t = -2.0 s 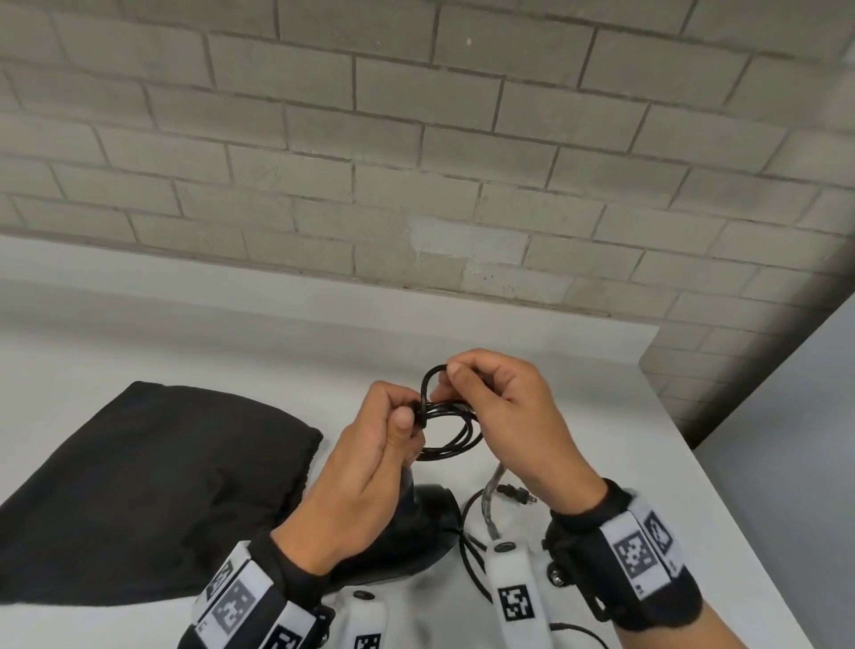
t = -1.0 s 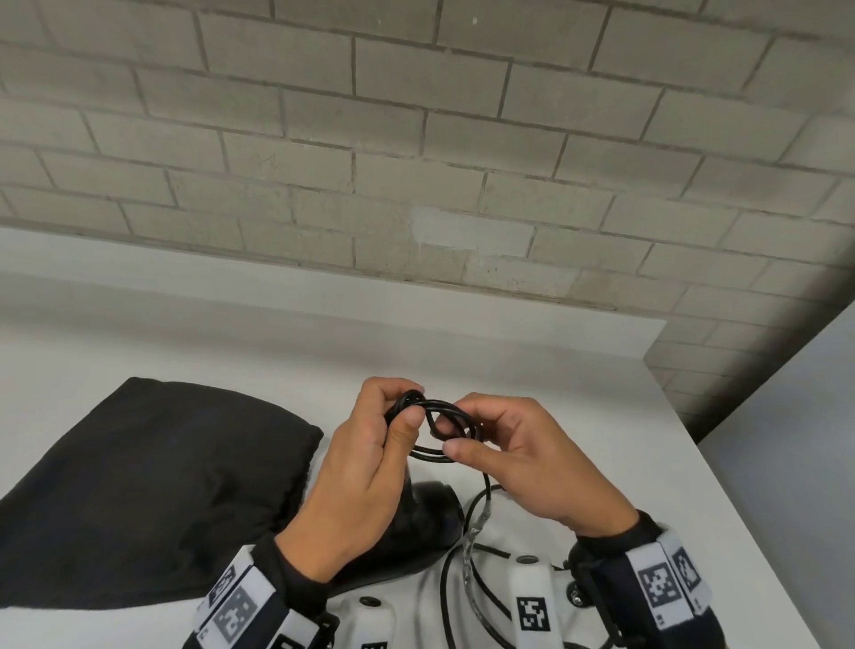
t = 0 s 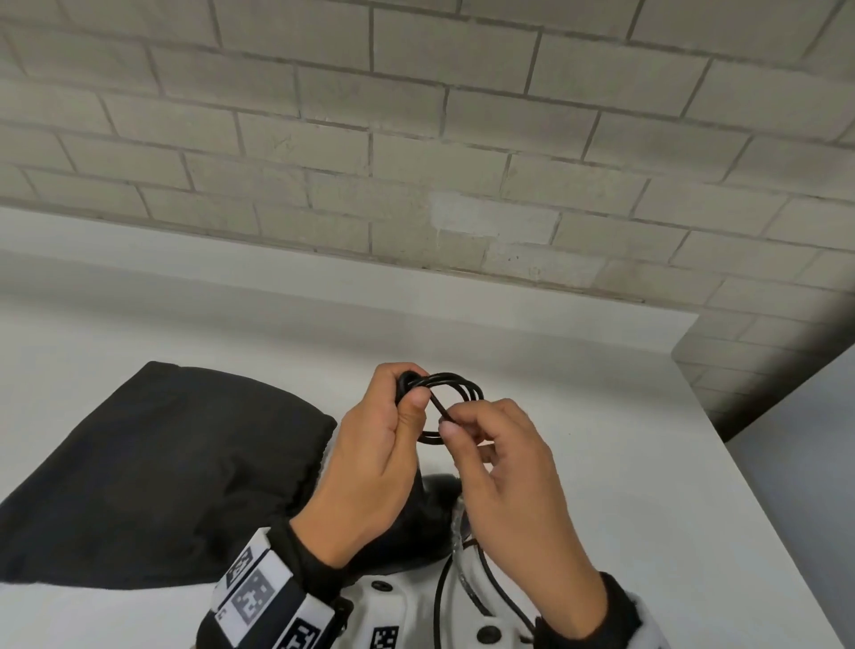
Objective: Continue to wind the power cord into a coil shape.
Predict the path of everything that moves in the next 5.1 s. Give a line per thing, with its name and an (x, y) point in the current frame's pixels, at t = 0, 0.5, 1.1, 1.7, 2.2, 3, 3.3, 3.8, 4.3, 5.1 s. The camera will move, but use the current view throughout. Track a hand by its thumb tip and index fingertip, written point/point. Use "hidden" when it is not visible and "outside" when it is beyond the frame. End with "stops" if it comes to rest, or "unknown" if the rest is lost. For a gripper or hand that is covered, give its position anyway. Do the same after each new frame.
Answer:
black power cord: (444, 405) (461, 421) (455, 418) (467, 432) (474, 427) (473, 420) (452, 408) (458, 416) (453, 425) (461, 422)
black hair dryer: (417, 525) (432, 527) (430, 526) (434, 527) (435, 528) (433, 526) (419, 517) (424, 520) (419, 524) (436, 530)
left hand: (421, 389)/(432, 389) (432, 395)/(446, 398) (419, 388)/(434, 388) (440, 397)/(451, 399) (447, 397)/(463, 390) (438, 390)/(449, 387) (411, 371)/(424, 372) (425, 382)/(436, 382) (417, 379)/(430, 379) (440, 394)/(450, 391)
right hand: (446, 425)/(433, 425) (490, 427)/(469, 452) (480, 454)/(479, 441) (538, 466)/(506, 469) (455, 532)/(490, 491) (537, 486)/(534, 434) (538, 551)/(520, 502) (508, 493)/(489, 467) (556, 592)/(584, 612) (461, 489)/(482, 420)

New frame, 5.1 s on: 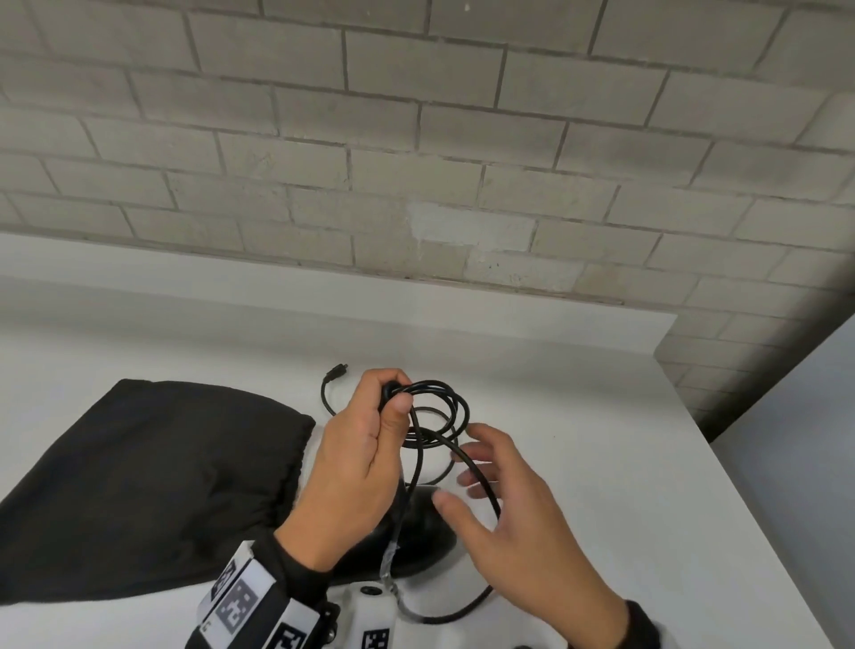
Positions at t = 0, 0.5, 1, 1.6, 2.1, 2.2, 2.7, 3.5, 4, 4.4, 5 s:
black power cord: (433, 426) (423, 422) (421, 416) (417, 409) (420, 414) (420, 414) (418, 413) (424, 415) (410, 405) (400, 419) (422, 431)
black hair dryer: (406, 533) (391, 521) (391, 521) (386, 521) (391, 524) (392, 526) (379, 534) (400, 536) (384, 526) (378, 540) (393, 562)
left hand: (409, 399)/(420, 395) (386, 385)/(402, 381) (385, 385)/(398, 385) (385, 383)/(399, 381) (384, 379)/(399, 380) (384, 384)/(399, 384) (391, 386)/(401, 384) (395, 392)/(407, 393) (390, 393)/(402, 395) (385, 429)/(405, 407) (383, 417)/(408, 430)
right hand: (435, 492)/(455, 423) (608, 553)/(592, 554) (597, 549)/(606, 501) (586, 523)/(561, 514) (649, 636)/outside (616, 630)/(634, 625) (407, 503)/(407, 505) (552, 474)/(568, 436) (440, 521)/(426, 501) (426, 414)/(394, 412) (438, 383)/(426, 383)

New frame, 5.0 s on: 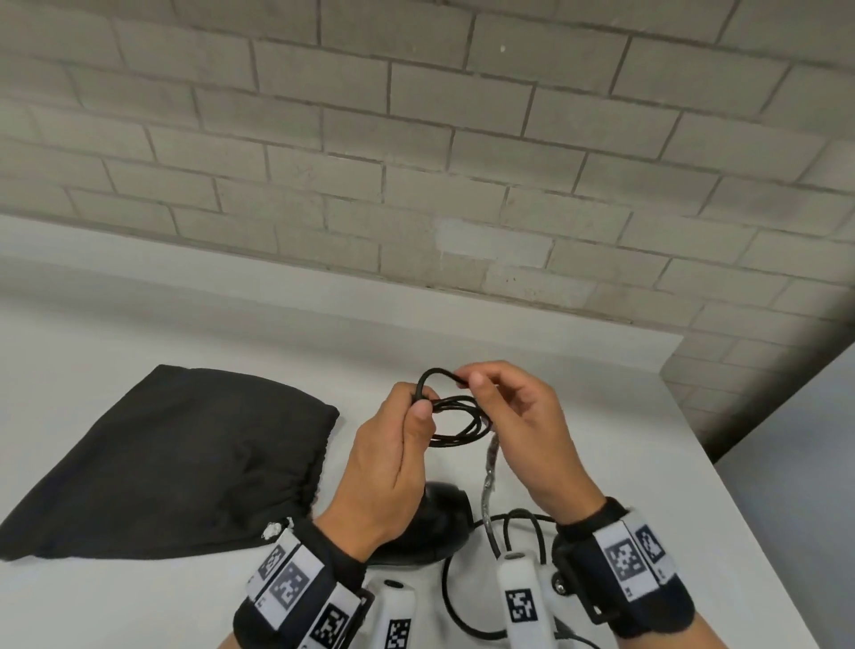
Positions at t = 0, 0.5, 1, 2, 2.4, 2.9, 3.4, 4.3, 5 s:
black hair dryer: (427, 525) (427, 519) (424, 517) (428, 514) (428, 514) (428, 515) (413, 519) (424, 502) (430, 503)
left hand: (424, 399)/(441, 414) (421, 391)/(445, 363) (423, 390)/(437, 397) (428, 389)/(433, 391) (437, 390)/(441, 374) (438, 389)/(448, 387) (436, 388)/(444, 388) (425, 378)/(435, 377) (432, 379)/(440, 374)
right hand: (469, 374)/(458, 375) (457, 430)/(448, 427) (451, 429)/(472, 398) (475, 425)/(455, 445) (480, 441)/(468, 444) (497, 402)/(482, 404) (424, 452)/(433, 423) (503, 524)/(512, 521) (576, 580)/(578, 560)

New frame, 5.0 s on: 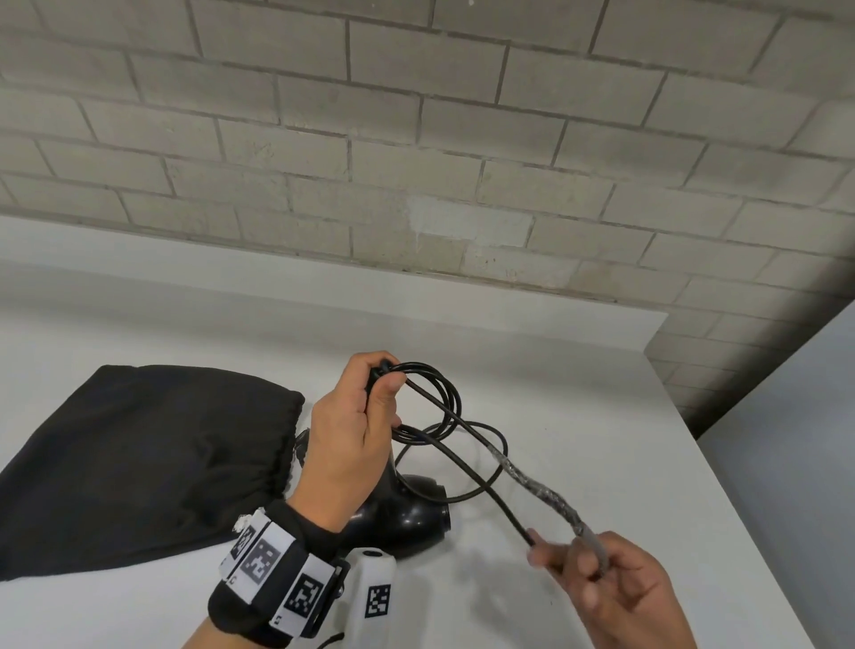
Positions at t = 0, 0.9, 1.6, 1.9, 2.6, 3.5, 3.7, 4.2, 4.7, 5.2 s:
black power cord: (433, 418) (440, 429) (430, 407) (423, 389) (425, 406) (408, 398) (409, 401) (403, 405) (410, 410) (403, 402)
black hair dryer: (394, 514) (400, 516) (392, 513) (390, 514) (387, 512) (380, 506) (382, 510) (378, 512) (381, 508) (372, 514)
left hand: (395, 376)/(404, 370) (401, 385)/(410, 382) (396, 375)/(401, 372) (398, 375)/(401, 372) (397, 375)/(400, 369) (371, 359)/(375, 357) (374, 370)/(380, 365) (377, 372)/(381, 367) (374, 368)/(380, 363) (377, 376)/(385, 369)
right hand: (556, 581)/(558, 560) (569, 553)/(600, 573) (443, 483)/(427, 467) (447, 482)/(412, 412) (464, 441)/(450, 437) (602, 597)/(600, 617) (477, 487)/(476, 469) (447, 484)/(452, 490) (542, 582)/(531, 566) (416, 469)/(397, 489)

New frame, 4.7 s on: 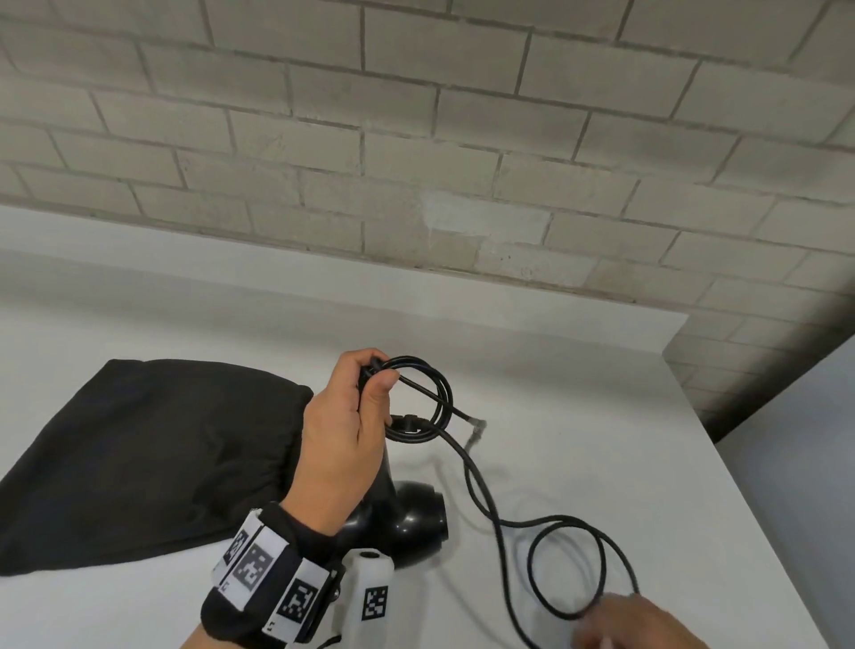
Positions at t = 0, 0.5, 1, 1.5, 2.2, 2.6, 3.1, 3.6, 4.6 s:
black power cord: (422, 415) (417, 410) (418, 410) (415, 409) (421, 426) (422, 426) (440, 444) (421, 445) (428, 412)
black hair dryer: (393, 519) (384, 526) (389, 526) (386, 531) (382, 539) (385, 541) (389, 547) (380, 544) (392, 544)
left hand: (386, 373)/(392, 367) (390, 382)/(398, 374) (384, 380)/(396, 376) (378, 384)/(393, 371) (399, 411)/(400, 388) (402, 407)/(398, 397) (408, 419)/(407, 363) (400, 404)/(405, 395) (410, 401)/(420, 408)
right hand: (556, 594)/(544, 577) (430, 482)/(410, 502) (533, 522)/(529, 501) (448, 493)/(431, 473) (423, 333)/(409, 355) (432, 339)/(421, 347) (424, 380)/(419, 388) (450, 442)/(421, 429) (436, 424)/(434, 412)

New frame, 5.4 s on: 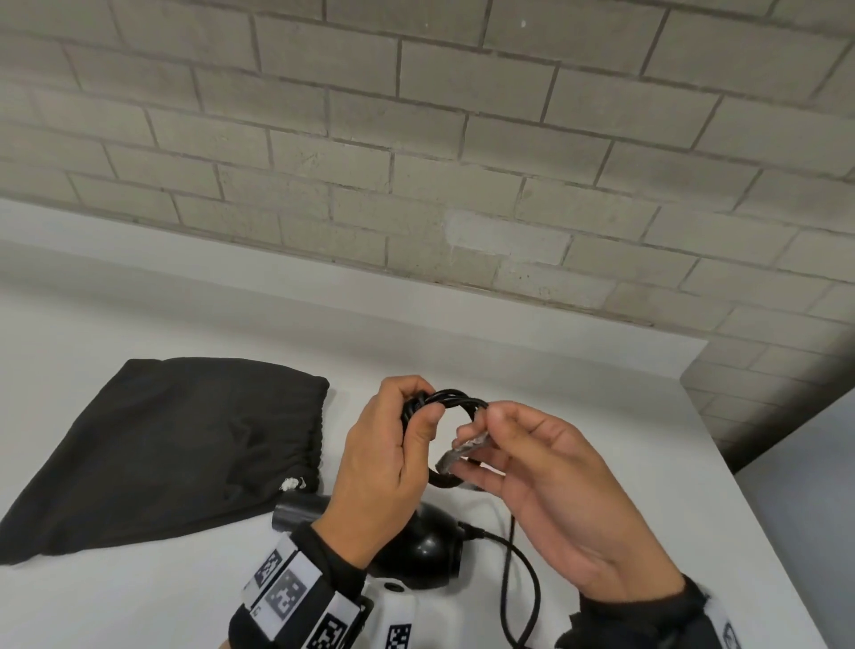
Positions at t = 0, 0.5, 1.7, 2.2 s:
black power cord: (452, 428) (447, 416) (447, 437) (475, 455)
left hand: (436, 406)/(441, 402) (422, 392)/(420, 396) (413, 385)/(412, 386) (446, 403)/(442, 403)
right hand: (490, 412)/(470, 426) (407, 532)/(421, 467) (537, 607)/(560, 607) (652, 621)/(632, 629)

